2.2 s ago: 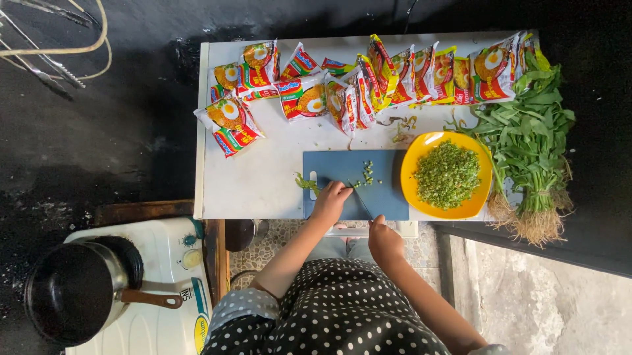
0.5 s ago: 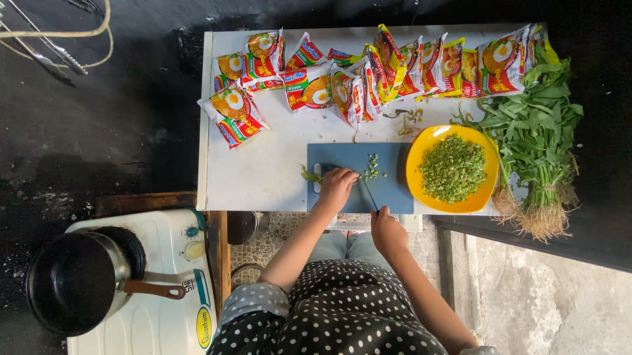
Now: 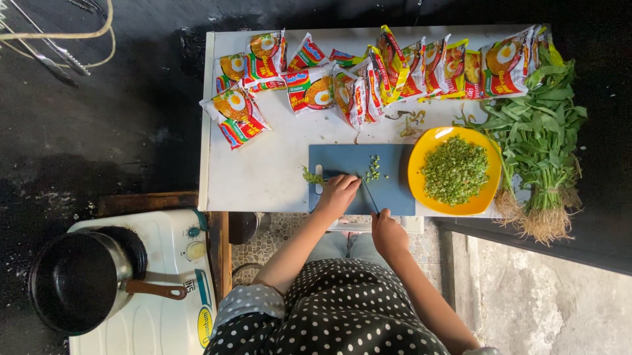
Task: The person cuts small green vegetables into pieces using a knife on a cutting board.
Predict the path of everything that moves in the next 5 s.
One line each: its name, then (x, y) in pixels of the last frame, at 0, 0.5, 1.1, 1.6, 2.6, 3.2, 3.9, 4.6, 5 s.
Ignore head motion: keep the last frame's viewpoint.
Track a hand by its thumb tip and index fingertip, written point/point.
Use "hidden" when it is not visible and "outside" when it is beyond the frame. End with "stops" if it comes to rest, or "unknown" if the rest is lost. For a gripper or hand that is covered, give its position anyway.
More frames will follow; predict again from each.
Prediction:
left hand: (355, 190)/(359, 181) (355, 191)/(359, 180) (351, 190)/(357, 180) (335, 182)/(342, 173) (344, 184)/(344, 179) (350, 201)/(355, 193) (353, 192)/(353, 188) (360, 187)/(361, 181) (364, 193)/(363, 181)
right hand: (373, 216)/(383, 221) (372, 216)/(382, 222) (370, 216)/(380, 221) (372, 211)/(383, 215) (378, 226)/(386, 227) (370, 211)/(379, 213) (379, 211)/(388, 212) (392, 217)/(388, 190) (391, 224)/(380, 194)

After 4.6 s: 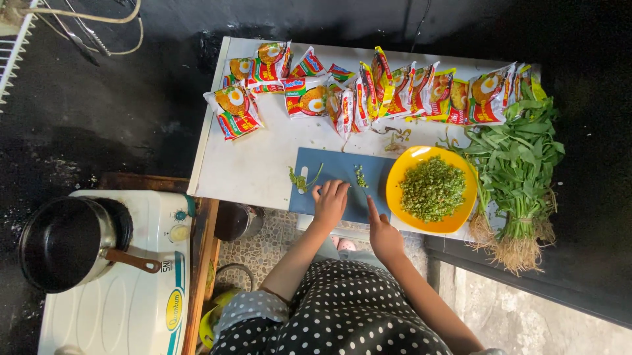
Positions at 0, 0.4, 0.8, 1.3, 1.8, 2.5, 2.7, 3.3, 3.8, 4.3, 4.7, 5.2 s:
small kitchen knife: (365, 200) (359, 199) (361, 200) (354, 189) (359, 198) (360, 198) (360, 198) (353, 190) (363, 201) (356, 191) stops
left hand: (346, 191)/(347, 185) (350, 198)/(350, 186) (350, 199)/(351, 186) (349, 202)/(350, 187) stops
right hand: (373, 224)/(372, 198) (372, 231)/(365, 201) (374, 234)/(366, 203) (366, 217)/(358, 189) (375, 231)/(365, 201) (373, 230)/(365, 202) (371, 229)/(364, 202) (367, 223)/(358, 194) (373, 233)/(368, 206) (368, 221)/(362, 195) stops

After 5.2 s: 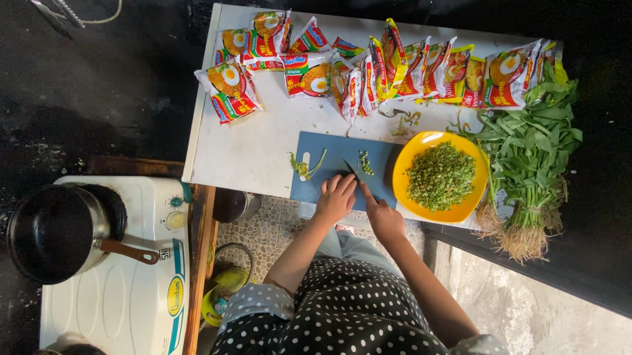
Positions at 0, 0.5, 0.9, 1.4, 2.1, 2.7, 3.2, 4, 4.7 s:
right hand: (368, 206)/(363, 183) (372, 207)/(365, 184) (375, 217)/(370, 190) (364, 203)/(360, 179) (375, 215)/(367, 187) (373, 207)/(361, 182) (377, 215)/(366, 188) (368, 208)/(365, 183) (364, 208)/(361, 184)

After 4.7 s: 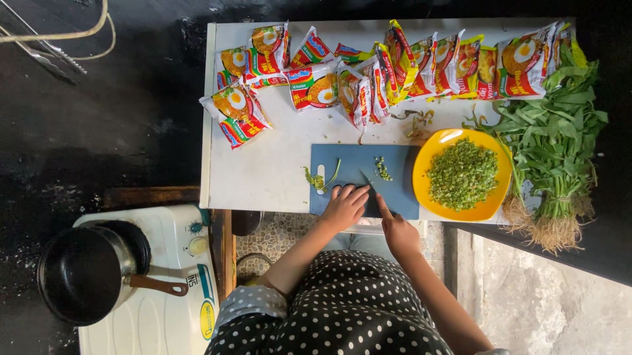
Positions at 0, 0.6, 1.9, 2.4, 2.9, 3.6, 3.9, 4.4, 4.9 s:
small kitchen knife: (373, 189) (378, 186) (377, 187) (379, 188) (384, 195) (384, 191) (384, 199) (382, 199) (387, 194)
right hand: (384, 219)/(379, 195) (386, 216)/(384, 192) (391, 217)/(382, 194) (393, 216)/(384, 193) (398, 225)/(391, 202) (394, 218)/(389, 194) (400, 228)/(392, 204) (406, 228)/(388, 202) (399, 221)/(393, 197)

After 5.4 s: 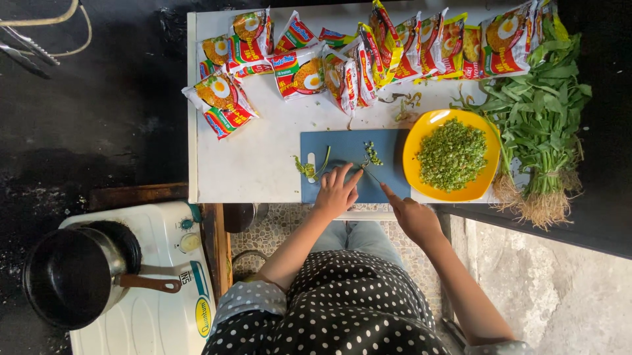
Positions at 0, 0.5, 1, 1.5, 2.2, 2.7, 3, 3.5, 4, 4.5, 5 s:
left hand: (354, 189)/(359, 172) (355, 191)/(360, 173) (354, 190)/(360, 173) (354, 190)/(359, 173) (351, 190)/(356, 176) (357, 184)/(357, 176) (352, 179)/(357, 169) (355, 184)/(357, 172) (352, 186)/(358, 172) (361, 174)/(359, 173) (361, 183)/(358, 177)
right hand: (392, 206)/(384, 184) (388, 202)/(372, 179) (390, 202)/(402, 203) (393, 203)/(408, 206) (390, 203)/(404, 205) (383, 197)/(395, 199) (388, 201)/(400, 205) (380, 202)/(392, 206) (393, 201)/(405, 204) (390, 204)/(402, 209) (381, 207)/(393, 211)

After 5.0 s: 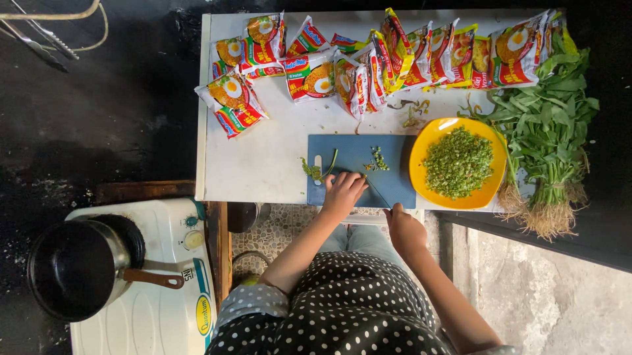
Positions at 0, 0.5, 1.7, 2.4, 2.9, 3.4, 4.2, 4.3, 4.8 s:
small kitchen knife: (379, 195) (375, 190) (383, 195) (380, 187) (382, 186) (394, 180) (341, 159) (335, 156) (362, 151)
left hand: (365, 187)/(363, 180) (362, 189)/(362, 180) (355, 197)/(362, 181) (362, 169)/(363, 163) (350, 183)/(360, 169) (366, 176)/(378, 163) (323, 184)/(322, 181) (322, 183)/(321, 180) (314, 175)/(314, 171)
right hand: (385, 211)/(396, 216) (384, 205)/(396, 209) (391, 210)/(404, 212) (387, 201)/(399, 205) (388, 201)/(400, 203) (403, 199)/(415, 202) (344, 173)/(347, 169) (340, 170)/(343, 161) (361, 158)/(366, 157)

